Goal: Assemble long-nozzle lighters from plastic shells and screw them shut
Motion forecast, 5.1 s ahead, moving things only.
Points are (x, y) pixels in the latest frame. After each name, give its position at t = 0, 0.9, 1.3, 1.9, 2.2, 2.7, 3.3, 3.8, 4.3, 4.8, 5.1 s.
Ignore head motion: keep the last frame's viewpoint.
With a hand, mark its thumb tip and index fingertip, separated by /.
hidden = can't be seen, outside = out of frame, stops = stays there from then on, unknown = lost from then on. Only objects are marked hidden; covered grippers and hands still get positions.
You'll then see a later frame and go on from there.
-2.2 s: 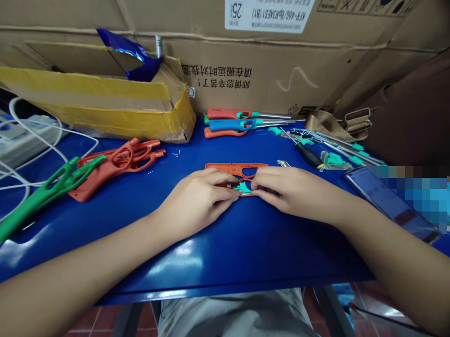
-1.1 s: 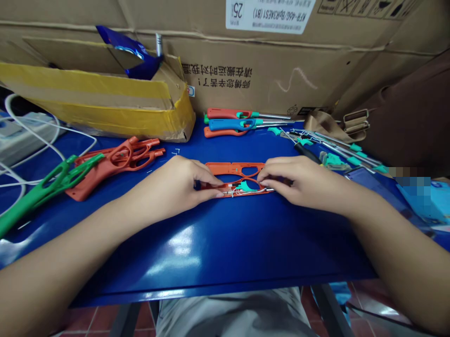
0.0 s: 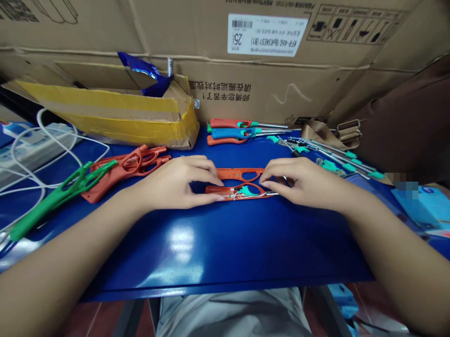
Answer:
orange lighter body with metal nozzle: (238, 194) (237, 194) (231, 194) (237, 193) (239, 193) (238, 193) (238, 194) (236, 194) (237, 191) (238, 185) (238, 178)
orange lighter cover shell: (237, 173) (237, 173) (237, 173) (237, 173) (235, 172) (238, 174) (237, 189) (234, 190) (235, 188) (237, 183) (237, 177)
left hand: (222, 198)/(228, 190) (227, 203)/(239, 186) (225, 199)/(231, 193) (225, 199)/(232, 189) (225, 199)/(232, 187) (223, 184)/(228, 171) (222, 201)/(228, 189) (220, 200)/(224, 189) (221, 198)/(226, 190) (222, 189)/(228, 184) (222, 185)/(223, 182)
right hand: (265, 184)/(262, 188) (254, 189)/(244, 183) (254, 205)/(235, 195) (257, 186)/(242, 182) (260, 179)/(259, 180) (261, 165)/(260, 168) (253, 198)/(244, 186) (251, 198)/(242, 187) (250, 196)/(243, 188) (254, 191)/(249, 186) (262, 181)/(272, 185)

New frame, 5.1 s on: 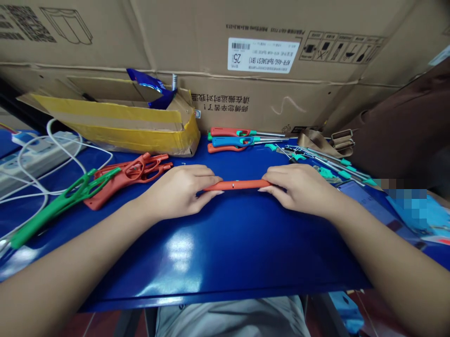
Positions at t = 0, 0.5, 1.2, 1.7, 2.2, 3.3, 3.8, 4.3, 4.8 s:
orange lighter body with metal nozzle: (238, 185) (241, 188) (238, 201) (237, 193) (238, 195) (245, 196) (249, 196) (247, 204) (244, 203)
orange lighter cover shell: (237, 184) (241, 186) (236, 199) (236, 191) (238, 193) (241, 195) (246, 195) (245, 203) (243, 202)
black and yellow screwdriver: (299, 168) (299, 168) (299, 168) (299, 168) (299, 168) (303, 161) (294, 151) (189, 176) (165, 173)
left hand: (222, 192)/(223, 189) (238, 186)/(234, 197) (236, 213)/(238, 202) (227, 204)/(228, 194) (229, 202)/(226, 197) (221, 202)/(228, 193) (231, 205)/(234, 195) (235, 210)/(238, 206) (234, 209)/(240, 203)
right hand: (261, 188)/(270, 192) (253, 197)/(247, 184) (249, 206)/(241, 199) (258, 195)/(264, 197) (247, 201)/(256, 199) (296, 165)/(300, 159) (291, 155)/(294, 151) (210, 178)/(207, 178) (189, 178)/(183, 174)

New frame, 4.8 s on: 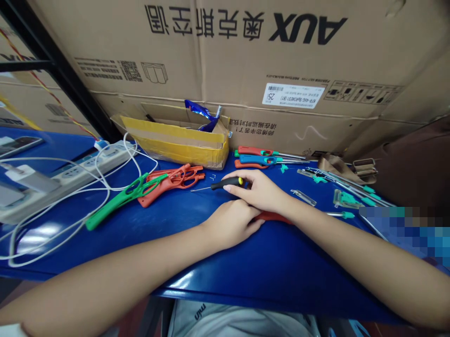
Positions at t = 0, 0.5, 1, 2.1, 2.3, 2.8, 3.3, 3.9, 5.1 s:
orange lighter body with metal nozzle: (271, 216) (285, 216) (289, 215) (289, 215) (289, 216) (288, 216) (287, 216) (285, 216) (283, 216)
orange lighter cover shell: (270, 215) (282, 215) (286, 215) (287, 214) (287, 215) (286, 215) (285, 215) (283, 216) (282, 216)
black and yellow screwdriver: (229, 183) (302, 168) (312, 173) (325, 178) (326, 182) (326, 184) (324, 191) (317, 190) (311, 194)
small silver screw: hidden (252, 191) (265, 200) (270, 211) (270, 213) (270, 213) (270, 216) (270, 213) hidden
left hand: (261, 221)/(265, 216) (270, 227)/(273, 212) (274, 210)/(269, 198) (269, 214)/(270, 217) (269, 215)/(270, 219) (267, 216)/(270, 220) (269, 219)/(271, 222) (267, 226)/(274, 210) (267, 226)/(274, 213)
right hand: (227, 188)/(221, 184) (309, 154)/(304, 166) (316, 157)/(309, 169) (332, 167)/(320, 176) (330, 170)/(319, 178) (331, 174)/(320, 180) (328, 188)/(310, 182) (316, 186)/(308, 185) (308, 197)/(301, 191)

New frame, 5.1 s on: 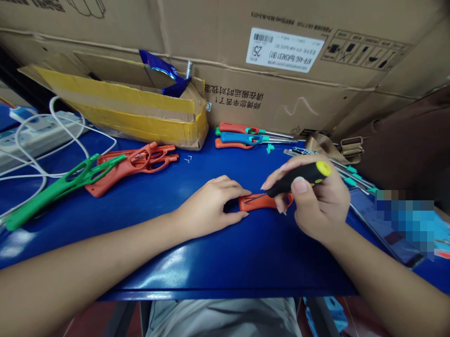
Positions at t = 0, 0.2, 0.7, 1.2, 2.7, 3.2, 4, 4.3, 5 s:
black and yellow screwdriver: (298, 177) (297, 175) (298, 175) (291, 175) (290, 171) (295, 178) (288, 176) (287, 178) (284, 177)
right hand: (293, 180)/(285, 173) (287, 180)/(290, 158) (274, 187)/(287, 147) (289, 185)/(286, 140) (293, 176)/(284, 138) (286, 177)/(285, 146) (295, 180)/(290, 133) (283, 181)/(278, 146) (274, 186)/(273, 147)

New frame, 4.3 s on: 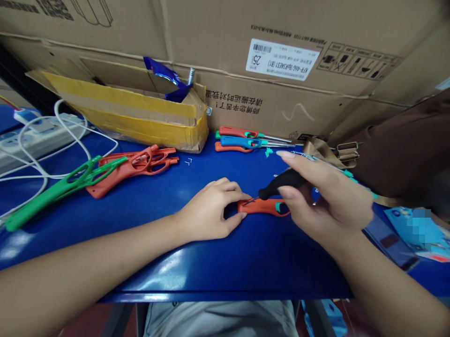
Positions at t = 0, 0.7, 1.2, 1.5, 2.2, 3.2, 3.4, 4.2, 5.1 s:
orange lighter body with metal nozzle: (265, 207) (264, 207) (265, 206) (266, 207) (265, 206) (264, 205) (265, 208) (260, 205) (246, 202)
orange lighter cover shell: (263, 206) (263, 206) (263, 205) (264, 206) (263, 206) (262, 205) (263, 208) (256, 205) (242, 201)
black and yellow screwdriver: (285, 182) (283, 182) hidden hidden hidden hidden hidden (398, 132) (314, 165)
left hand: (243, 214)/(253, 205) (243, 213)/(252, 205) (243, 213)/(252, 205) (243, 213)/(252, 207) (244, 214)/(253, 204) (246, 214)/(252, 203) (245, 213)/(254, 203) (235, 216)/(245, 204) (230, 208)/(243, 193)
right hand: (281, 184)/(276, 151) (272, 189)/(271, 153) (277, 189)/(269, 152) (276, 192)/(266, 154) (275, 188)/(267, 155) (274, 187)/(267, 150) (267, 188)/(264, 164) (369, 130)/(375, 108) (292, 171)/(286, 165)

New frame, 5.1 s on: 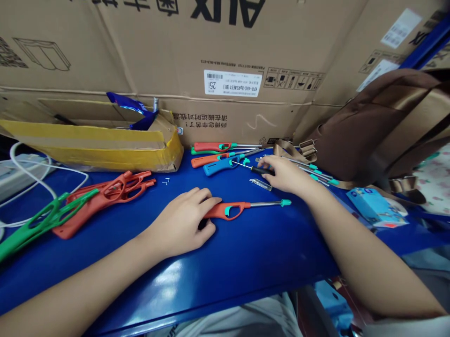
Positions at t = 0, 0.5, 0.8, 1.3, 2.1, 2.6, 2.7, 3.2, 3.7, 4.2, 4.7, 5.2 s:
orange lighter body with metal nozzle: (225, 211) (222, 212) (219, 211) (219, 211) (219, 211) (219, 211) (219, 211) (219, 211) (219, 211) (218, 212) (219, 212) (212, 195)
orange lighter cover shell: (221, 211) (219, 212) (214, 211) (214, 211) (214, 211) (214, 211) (214, 211) (214, 211) (214, 211) (214, 212) (214, 212) (209, 194)
blue long-nozzle lighter: (221, 166) (221, 166) (221, 166) (218, 162) (220, 156) (218, 160) (219, 159) (217, 155) (219, 153) (226, 154) (213, 153) (213, 153)
left hand: (211, 220)/(221, 203) (216, 199)/(218, 190) (219, 172)/(219, 167) (204, 166)/(206, 166) (211, 165)/(206, 160) (212, 167)/(208, 162) (211, 166)/(209, 161) (211, 164)/(210, 155) (217, 162)/(215, 152) (221, 166)/(221, 151) (224, 226)/(223, 208) (208, 196)/(200, 209)
right hand: (265, 174)/(258, 169) (268, 176)/(260, 173) (271, 177)/(262, 174) (258, 186)/(261, 184) (258, 187)/(266, 188) (258, 188)/(265, 189) (258, 188)/(265, 189) (257, 188)/(265, 189) (264, 190)/(269, 188) (283, 205)/(276, 197) (284, 199)/(276, 198) (268, 185)/(265, 184)

